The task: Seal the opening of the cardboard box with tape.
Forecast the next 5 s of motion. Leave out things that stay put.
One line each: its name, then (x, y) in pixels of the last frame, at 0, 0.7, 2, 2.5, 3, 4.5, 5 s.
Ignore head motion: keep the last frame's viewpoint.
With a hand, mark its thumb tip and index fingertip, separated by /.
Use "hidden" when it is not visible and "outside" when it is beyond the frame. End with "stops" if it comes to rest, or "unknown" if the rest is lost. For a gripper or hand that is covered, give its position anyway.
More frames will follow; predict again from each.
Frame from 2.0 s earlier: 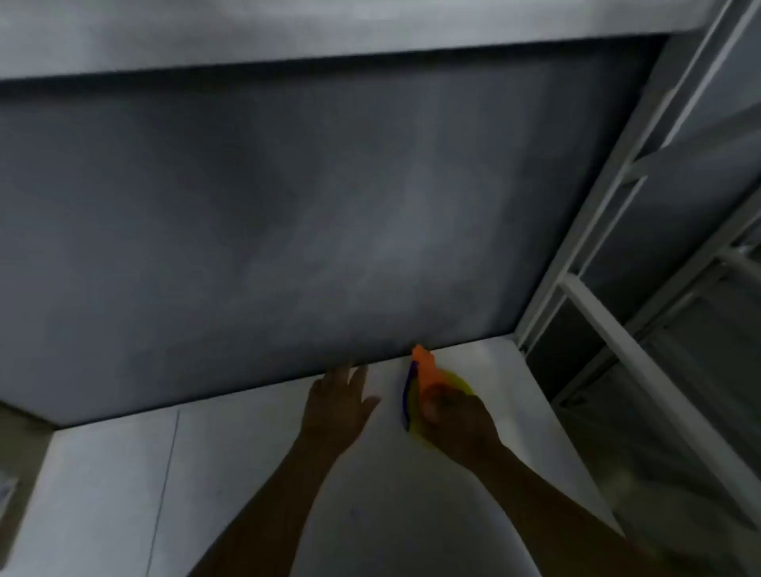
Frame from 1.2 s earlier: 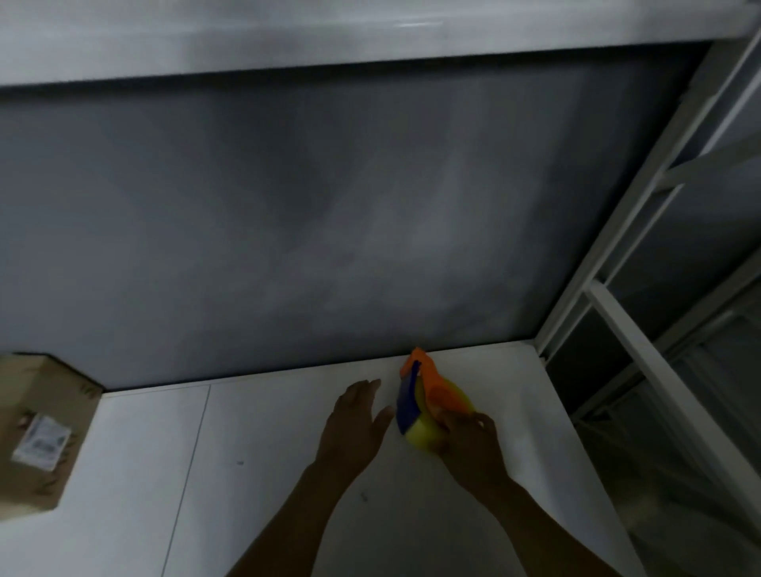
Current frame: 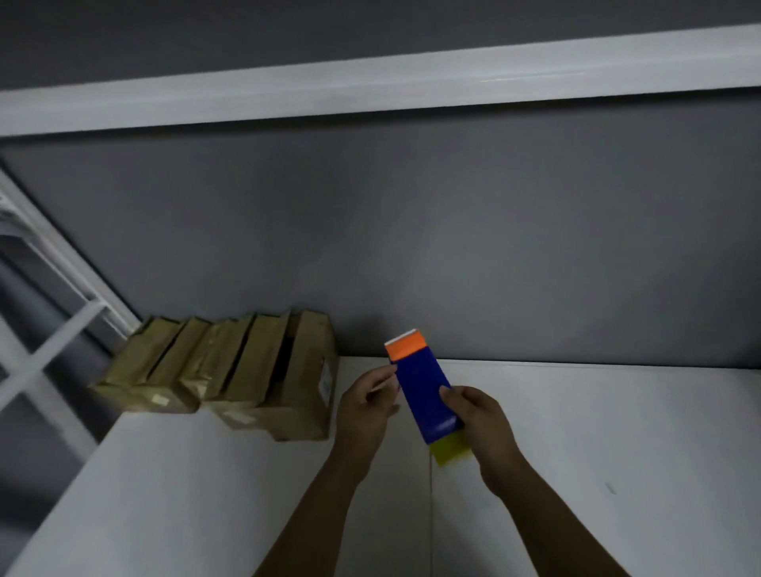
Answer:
blue and orange tape dispenser: (427, 395) (376, 369) (756, 425) (753, 445) (739, 439) (682, 445) (697, 445)
cardboard box with white label: (300, 381) (305, 374) (653, 488) (674, 505) stops
left hand: (394, 383)/(400, 373) (332, 415)/(285, 381) (602, 498)/(598, 417) (604, 398)/(602, 411) (599, 403)/(597, 400) (555, 440)/(560, 443) (535, 429)/(536, 426)
right hand: (439, 390)/(433, 402) (394, 351)/(385, 366) outside outside/(758, 435) outside/(733, 422) (700, 493)/(706, 384) (722, 463)/(720, 386)

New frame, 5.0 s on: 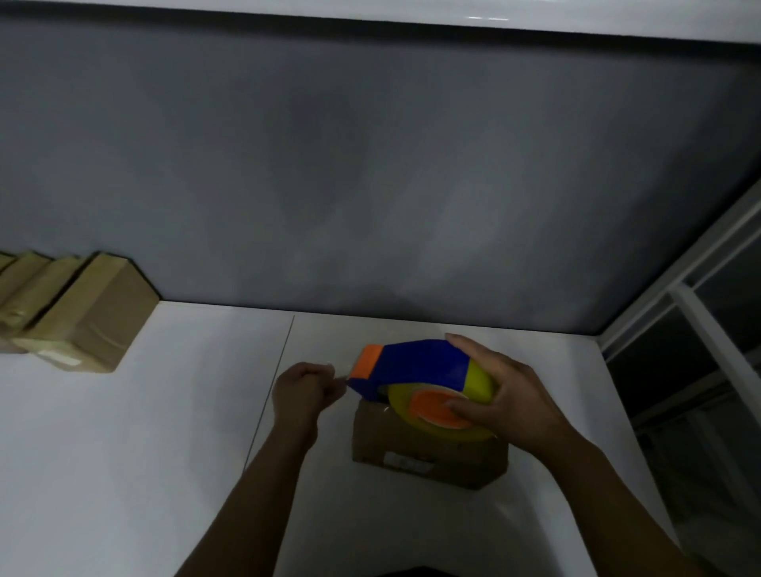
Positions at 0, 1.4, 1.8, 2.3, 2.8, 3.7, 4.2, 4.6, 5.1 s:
blue and orange tape dispenser: (424, 385) (430, 393) (427, 389) (428, 388) (433, 384) (570, 351) (479, 365) (470, 358) (464, 356)
cardboard box with white label: (428, 447) (428, 447) (432, 439) (431, 437) (437, 438) (375, 389) (417, 420) stops
left hand: (328, 373)/(329, 371) (359, 403)/(334, 388) (383, 417)/(379, 397) (392, 446)/(363, 368) (406, 439)/(392, 348) (326, 430)/(315, 356) (383, 418)/(371, 353) (381, 324)/(409, 348) (352, 362)/(359, 354)
right hand: (445, 402)/(452, 332) (449, 417)/(446, 353) (443, 417)/(447, 350) (440, 420)/(444, 349) (444, 412)/(446, 346) (572, 374)/(572, 316) (497, 385)/(502, 324) (495, 378)/(494, 326) (487, 378)/(488, 323)

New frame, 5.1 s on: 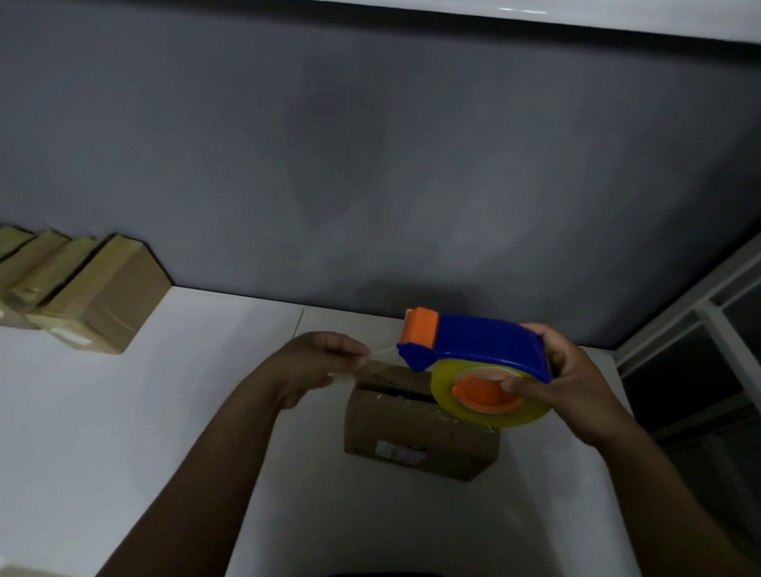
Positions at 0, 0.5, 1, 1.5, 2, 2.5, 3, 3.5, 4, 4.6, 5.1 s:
blue and orange tape dispenser: (478, 363) (437, 375) (431, 371) (432, 374) (431, 377) (399, 376) (428, 383) (454, 382) (460, 387) (452, 393) (496, 401)
cardboard box with white label: (420, 426) (420, 426) (420, 426) (420, 426) (427, 428) (441, 430) (421, 428) (419, 421) (391, 413) (413, 416) (419, 414)
left hand: (361, 360)/(368, 353) (336, 366)/(333, 358) (343, 379)/(339, 369) (367, 391)/(356, 384) (387, 411)/(361, 369) (398, 441)/(395, 402) (407, 428)/(399, 379) (397, 433)/(394, 363) (361, 437)/(363, 355) (406, 393)/(399, 367) (407, 375)/(406, 352)
right hand: (501, 388)/(505, 330) (455, 402)/(457, 351) (456, 397)/(446, 344) (458, 397)/(445, 344) (450, 397)/(447, 345) (405, 396)/(404, 348) (426, 394)/(402, 343) (458, 391)/(426, 353) (461, 398)/(432, 356) (449, 408)/(424, 370) (497, 405)/(462, 358)

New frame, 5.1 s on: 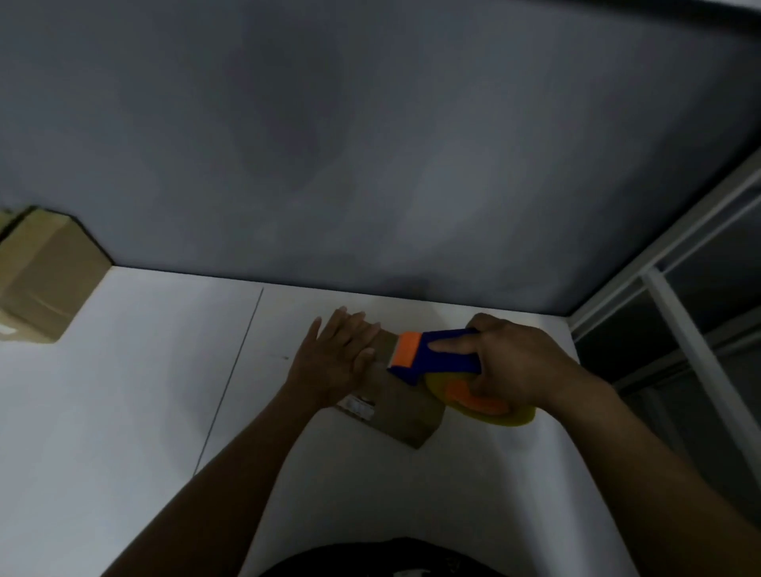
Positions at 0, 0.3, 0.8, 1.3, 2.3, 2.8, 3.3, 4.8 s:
blue and orange tape dispenser: (458, 370) (491, 388) (476, 397) (457, 402) (450, 435) (473, 440) (433, 428) (501, 408)
cardboard box with white label: (383, 387) (389, 385) (383, 379) (354, 380) (344, 378) (343, 376) (341, 374) (348, 376)
left hand: (370, 349)/(369, 327) (371, 351)/(369, 326) (418, 384)/(423, 355) (386, 369)/(378, 346) (410, 393)/(396, 339) (409, 390)/(395, 340) (408, 390)/(395, 342) (370, 368)/(355, 339)
right hand: (459, 373)/(424, 329) (491, 394)/(464, 345) (468, 413)/(457, 360) (458, 422)/(443, 368) (455, 473)/(447, 415) (486, 479)/(469, 418) (437, 447)/(424, 403) (424, 370)/(416, 378)

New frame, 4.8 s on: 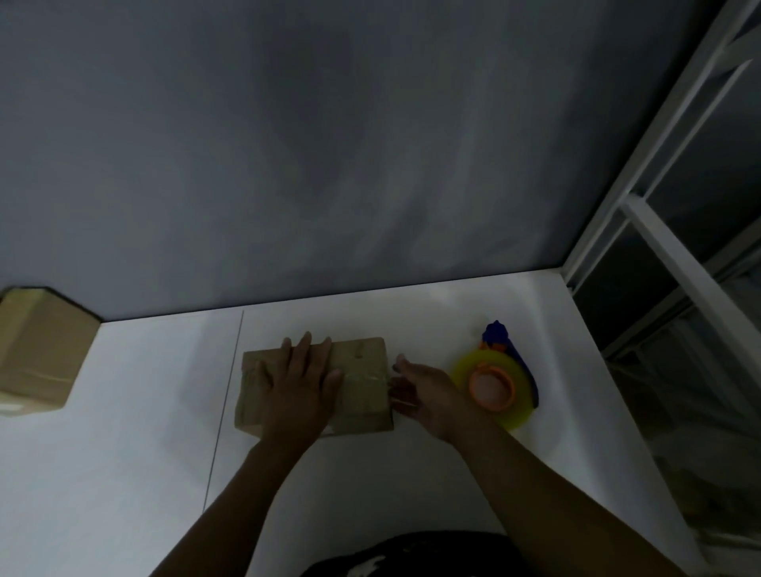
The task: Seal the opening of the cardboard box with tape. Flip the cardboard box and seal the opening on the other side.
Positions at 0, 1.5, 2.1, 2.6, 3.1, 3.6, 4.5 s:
blue and orange tape dispenser: (496, 379) (496, 379) (492, 373) (465, 345) (421, 335) (415, 336) (400, 349)
cardboard box with white label: (315, 387) (323, 373) (364, 333) (360, 334) (355, 339) stops
left hand: (339, 373)/(325, 345) (285, 389)/(275, 363) (368, 377)/(351, 339) (400, 327)/(378, 299) (409, 344)/(395, 289) (357, 325)/(355, 287) (316, 318)/(316, 322)
right hand: (397, 362)/(390, 372) (334, 373)/(356, 345) (449, 404)/(487, 372) (447, 400)/(458, 368) (439, 329)/(470, 292) (423, 348)/(433, 281) (413, 380)/(403, 305)

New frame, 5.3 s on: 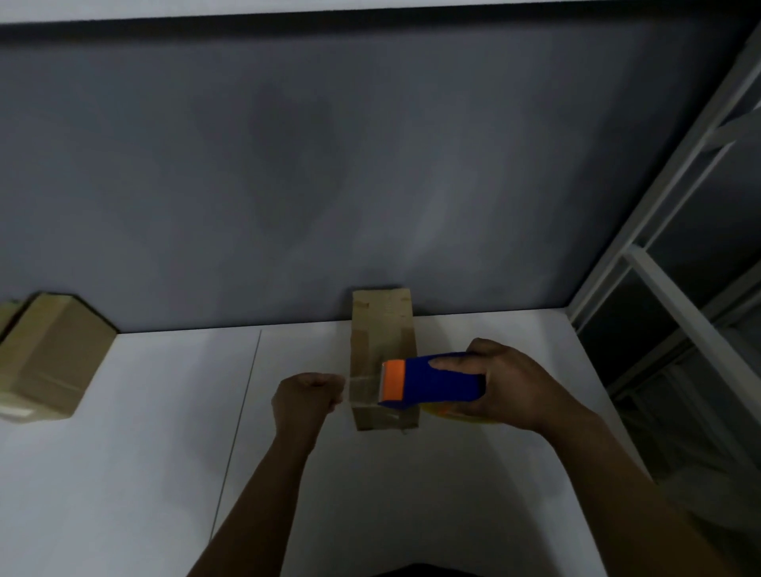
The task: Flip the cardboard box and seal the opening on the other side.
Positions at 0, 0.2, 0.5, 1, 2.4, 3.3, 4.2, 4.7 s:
blue and orange tape dispenser: (438, 384) (432, 384) (432, 384) (431, 387) (461, 400) (460, 410) (433, 402) (469, 382)
cardboard box with white label: (384, 357) (384, 357) (384, 357) (381, 355) (375, 351) (357, 348) (353, 348) (348, 359)
left hand: (342, 378)/(343, 383) (344, 384)/(345, 387) (346, 384)/(331, 373) (349, 394)/(351, 379) (364, 368)/(346, 331) (371, 366)/(366, 342) (373, 372)/(364, 347) (372, 374)/(355, 363)
right hand: (447, 406)/(430, 350) (442, 406)/(424, 354) (446, 408)/(427, 356) (450, 411)/(430, 357) (462, 426)/(451, 369) (456, 435)/(449, 380) (424, 415)/(426, 379) (453, 422)/(456, 377)

